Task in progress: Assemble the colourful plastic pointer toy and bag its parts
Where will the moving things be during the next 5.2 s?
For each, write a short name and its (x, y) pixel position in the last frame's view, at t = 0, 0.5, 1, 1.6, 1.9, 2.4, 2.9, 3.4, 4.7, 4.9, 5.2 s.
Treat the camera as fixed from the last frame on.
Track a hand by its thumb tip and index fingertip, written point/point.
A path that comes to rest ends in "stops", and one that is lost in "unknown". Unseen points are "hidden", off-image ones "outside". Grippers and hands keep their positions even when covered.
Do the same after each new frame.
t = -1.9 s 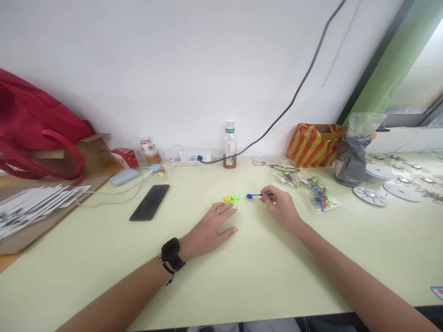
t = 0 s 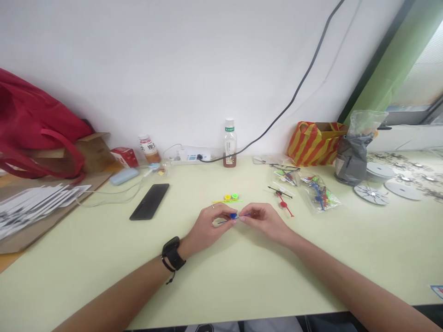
blue plastic pointer base: (233, 216) (233, 220) (235, 215) (235, 214) (237, 216) (246, 205) (261, 204) hidden (270, 195) stops
blue plastic pointer arrow: (239, 217) (239, 220) (237, 218) (237, 218) (238, 216) (245, 203) (257, 202) (265, 192) (269, 194) stops
green plastic pointer arrow: (235, 201) (235, 201) hidden hidden hidden hidden (232, 203) (239, 212) (246, 211) (254, 212) (255, 206)
left hand: (236, 222)/(238, 215) (235, 224)/(236, 222) (235, 219)/(235, 213) (235, 217)/(233, 212) (237, 221)/(235, 215) (231, 216)/(233, 206) (227, 218)/(231, 207) (229, 222)/(236, 214) (223, 211)/(226, 210) (223, 210)/(226, 208) (221, 207)/(225, 206)
right hand: (240, 219)/(240, 220) (242, 216)/(240, 214) (252, 205)/(253, 183) (243, 215)/(249, 220) (240, 220)/(240, 217) (250, 208)/(247, 208) (265, 205)/(266, 212) (269, 196)/(267, 198) (256, 210)/(247, 211) (257, 206)/(250, 209) (258, 207)/(251, 208)

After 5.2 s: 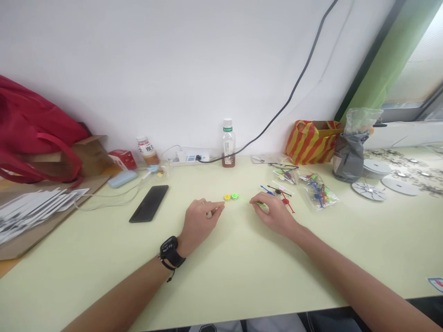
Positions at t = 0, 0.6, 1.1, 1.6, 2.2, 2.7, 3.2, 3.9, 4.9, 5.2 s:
yellow plastic pointer base: (227, 197) (227, 197) (227, 197) (227, 197) (227, 197) (230, 199) (237, 206) (241, 213) stops
yellow plastic pointer arrow: hidden hidden hidden hidden (210, 202) (219, 203) (223, 209) (226, 215) (235, 211) (237, 212)
green plastic pointer base: (235, 196) (235, 196) (235, 196) (240, 202) (239, 202) (238, 201) (241, 197) (250, 201) stops
left hand: (221, 207)/(225, 206) (221, 208)/(231, 200) (216, 201)/(222, 201) (214, 202)/(219, 202) (213, 201)/(218, 201) (217, 205)/(222, 205) (221, 212)/(227, 211) (224, 216)/(230, 217) (229, 212)/(234, 211) (227, 213)/(233, 214)
right hand: (258, 206)/(251, 207) (251, 213)/(243, 206) (249, 214)/(243, 206) (252, 210)/(256, 215) (252, 212)/(257, 216) (255, 210)/(252, 212) (257, 205)/(249, 199) (255, 206)/(246, 202) (245, 213)/(242, 215) (252, 212)/(247, 216)

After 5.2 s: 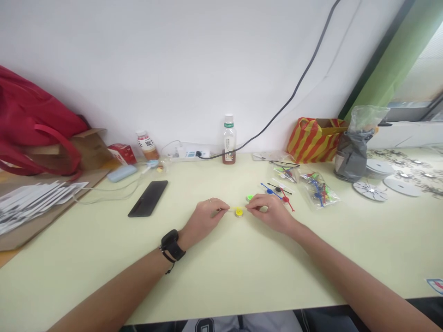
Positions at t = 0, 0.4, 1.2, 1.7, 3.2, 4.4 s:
yellow plastic pointer base: (239, 212) (239, 212) (239, 213) (239, 214) (234, 213) (224, 201)
yellow plastic pointer arrow: (236, 209) (238, 210) (239, 212) (242, 215) (234, 218) (225, 200)
left hand: (226, 210)/(232, 211) (229, 212)/(235, 214) (231, 214)/(238, 218) (228, 208)/(235, 203) (234, 218)/(235, 211) (224, 197)/(226, 200)
right hand: (251, 209)/(246, 213) (254, 211)/(251, 218) (253, 212)/(239, 216) (249, 211)/(243, 203) (247, 212)/(236, 204) (263, 193)/(261, 193)

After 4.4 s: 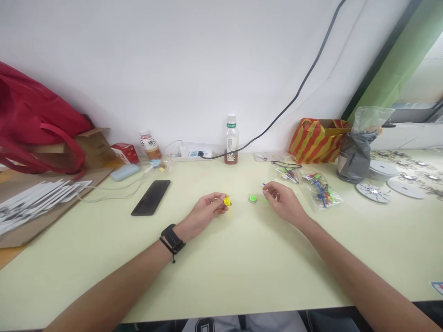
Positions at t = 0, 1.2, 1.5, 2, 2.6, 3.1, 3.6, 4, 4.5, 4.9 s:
green plastic pointer base: (253, 198) (253, 199) (253, 198) (253, 204) (244, 220) (237, 219) (236, 210) (234, 210) (238, 217) (241, 216)
green plastic pointer arrow: hidden hidden hidden (257, 204) (252, 216) (241, 218) (234, 210) (238, 210) (240, 217) (242, 218)
left hand: (226, 197)/(228, 200) (227, 199)/(230, 199) (231, 207)/(231, 202) (228, 206)/(228, 203) (242, 229)/(247, 216) (242, 225)/(241, 220) (241, 218)/(241, 206) (238, 217)/(241, 208) (240, 222)/(240, 219) (240, 220)/(241, 214)
right hand: (265, 193)/(263, 193) (260, 208)/(251, 200) (261, 207)/(252, 196) (260, 206)/(253, 206) (247, 218)/(241, 222) (250, 204)/(253, 205) (249, 204)/(252, 206) (247, 210)/(251, 211) (247, 212)/(246, 209) (251, 205)/(245, 197)

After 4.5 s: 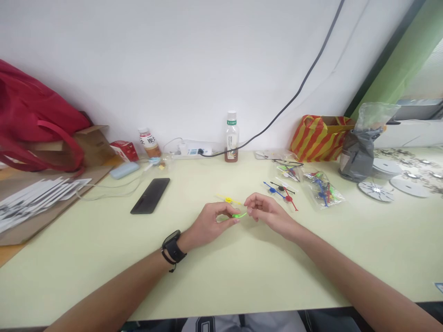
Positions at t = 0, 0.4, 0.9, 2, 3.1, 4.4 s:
green plastic pointer base: (237, 216) (240, 216) (235, 207) (235, 208) (239, 211) (246, 215)
left hand: (239, 221)/(239, 218) (240, 219)/(240, 213) (235, 210)/(235, 205) (236, 209)/(236, 205) (238, 213)/(239, 208) (231, 209)/(235, 202)
right hand: (247, 211)/(246, 208) (250, 204)/(245, 195) (248, 210)/(260, 227) (247, 214)/(248, 224) (245, 217)/(241, 205) (250, 218)/(247, 219)

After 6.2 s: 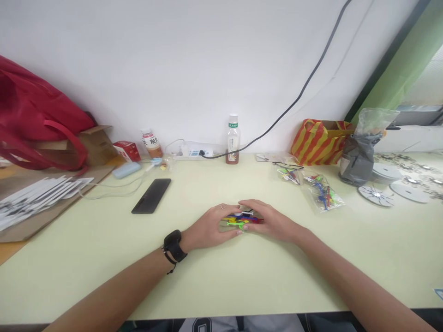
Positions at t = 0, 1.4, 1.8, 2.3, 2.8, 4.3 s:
small clear plastic bag: hidden (284, 160) (287, 149) (240, 166) (239, 176) (238, 172)
left hand: (240, 231)/(246, 213) (221, 160)/(211, 171) (221, 156)/(216, 162) (248, 170)/(245, 160) (233, 157)/(236, 161) (222, 165)/(222, 163)
right hand: (245, 230)/(238, 205) (281, 156)/(283, 156) (291, 142)/(294, 141) (240, 148)/(243, 143) (244, 157)/(245, 157) (246, 163)/(253, 162)

